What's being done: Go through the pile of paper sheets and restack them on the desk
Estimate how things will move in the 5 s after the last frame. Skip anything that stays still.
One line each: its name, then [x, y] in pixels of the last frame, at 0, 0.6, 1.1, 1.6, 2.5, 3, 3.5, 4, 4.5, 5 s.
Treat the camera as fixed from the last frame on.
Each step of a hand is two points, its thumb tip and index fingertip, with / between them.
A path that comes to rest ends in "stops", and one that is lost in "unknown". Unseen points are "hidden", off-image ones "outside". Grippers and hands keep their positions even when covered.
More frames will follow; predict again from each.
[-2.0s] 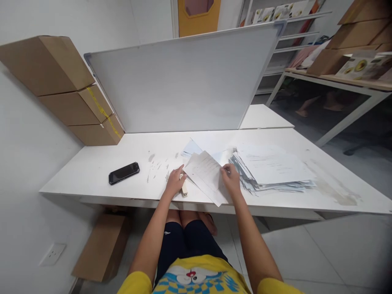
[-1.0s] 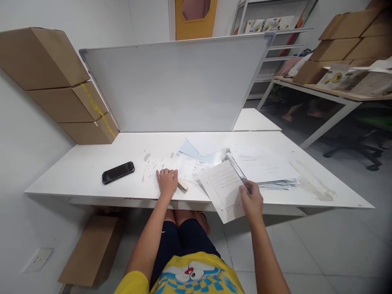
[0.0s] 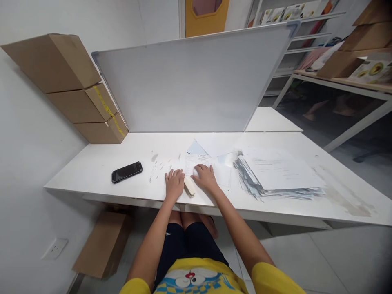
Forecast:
hole-punched printed sheet: [214, 174] [215, 174] [208, 172] [222, 199] [214, 206] [218, 202] [235, 191] [211, 206] [215, 202] [215, 202]
cream stapler: [189, 186] [189, 186] [189, 186] [191, 190] [189, 188] [188, 182] [188, 182] [188, 182] [188, 182] [185, 179]
left hand: [182, 174]/[183, 170] [180, 173]/[183, 171] [184, 174]/[184, 173] [190, 181]/[194, 174] [187, 181]/[189, 177] [213, 208]/[211, 206] [215, 200]/[221, 198] [200, 219]/[200, 219] [182, 208]/[185, 204] [189, 199]/[194, 188]
right hand: [193, 174]/[194, 168] [192, 173]/[194, 166] [203, 184]/[205, 175] [230, 222]/[216, 210] [223, 231]/[211, 216] [224, 230]/[214, 215] [245, 196]/[250, 181] [235, 206]/[233, 194] [238, 201]/[237, 193] [238, 201]/[235, 194]

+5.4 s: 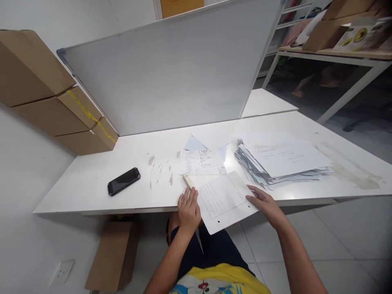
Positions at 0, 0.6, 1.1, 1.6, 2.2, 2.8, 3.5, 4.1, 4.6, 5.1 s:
hole-punched printed sheet: [224, 201] [222, 198] [253, 178] [290, 154] stops
printed form sheet: [204, 162] [204, 162] [204, 162] [204, 162] [205, 163] [207, 161] [220, 159] [249, 165] [220, 218] [224, 208]
left hand: [194, 203]/[198, 190] [197, 201]/[197, 187] [187, 184]/[184, 176] [186, 184]/[182, 177] [186, 183]/[183, 176] [186, 184]/[183, 178] [185, 184]/[184, 179] [194, 190]/[195, 178] [192, 186]/[195, 177] [197, 190]/[194, 176]

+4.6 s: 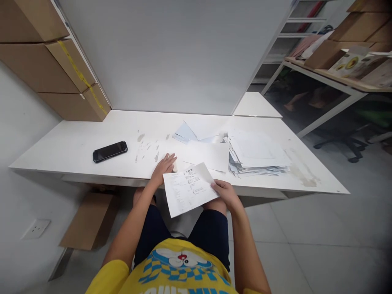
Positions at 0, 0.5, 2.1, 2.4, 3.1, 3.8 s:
printed form sheet: [190, 189] [195, 182] [252, 149] [250, 134] stops
blank white sheet: [205, 154] [205, 154] [205, 154] [205, 154] [243, 179] [191, 187]
right hand: [210, 184]/[208, 184] [217, 181]/[213, 180] [265, 138]/[261, 137] unknown

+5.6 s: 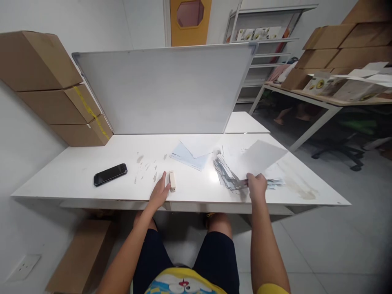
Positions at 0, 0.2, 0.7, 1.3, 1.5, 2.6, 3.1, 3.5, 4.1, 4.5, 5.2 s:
blank white sheet: [260, 158] [252, 166] stops
plain white sheet: [200, 147] [200, 147] [199, 149] [200, 149] [200, 148] [207, 183] [218, 211] [214, 216] [195, 210] [194, 203] [195, 200]
white sheet with printed table: hidden hidden hidden hidden hidden hidden [195, 206] [183, 223] [137, 181] stops
left hand: [170, 183]/[166, 172] [170, 184]/[167, 173] [173, 187]/[171, 175] [104, 185]/[106, 178] [103, 185]/[106, 179] [172, 222]/[179, 220] [188, 211]/[191, 208] [174, 206]/[175, 207] [135, 191]/[123, 188] [170, 191]/[169, 178] [174, 188]/[178, 180]
right hand: [248, 171]/[250, 171] [247, 174]/[265, 177] [194, 159]/[199, 151] [196, 158]/[199, 159] [196, 159]/[198, 160] [226, 195]/[231, 192] [246, 220]/[247, 211] [236, 214]/[235, 207] [220, 212]/[221, 207] [219, 206]/[221, 202] [218, 203]/[216, 200]

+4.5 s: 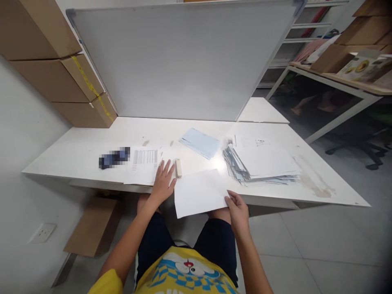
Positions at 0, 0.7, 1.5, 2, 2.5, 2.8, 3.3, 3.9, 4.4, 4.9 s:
plain white sheet: [200, 193] [201, 190] [243, 170] [268, 159] stops
white sheet with printed table: [142, 166] [142, 166] [142, 166] [143, 170] [164, 198] [189, 198] [202, 200] [211, 189] [209, 188] [205, 193]
left hand: [175, 179]/[174, 165] [179, 176]/[183, 168] [179, 175]/[179, 162] [150, 186]/[149, 176] [145, 191]/[142, 186] [168, 189]/[165, 180] [179, 182]/[174, 175] [180, 180]/[183, 172] stops

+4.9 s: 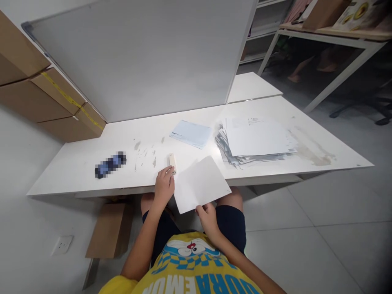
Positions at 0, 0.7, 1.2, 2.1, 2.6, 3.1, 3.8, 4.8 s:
white sheet with printed table: [200, 185] [200, 183] [202, 182] [203, 175] [227, 159] [255, 141] stops
left hand: [172, 176]/[176, 167] [172, 177]/[176, 167] [173, 176]/[176, 167] [169, 170]/[175, 166] [171, 167]/[167, 155] [172, 167]/[168, 156] [175, 169]/[172, 159] [173, 169]/[172, 159]
right hand: [198, 207]/[198, 211] [198, 203]/[198, 203] [199, 200]/[200, 197] [207, 190]/[207, 189] unknown

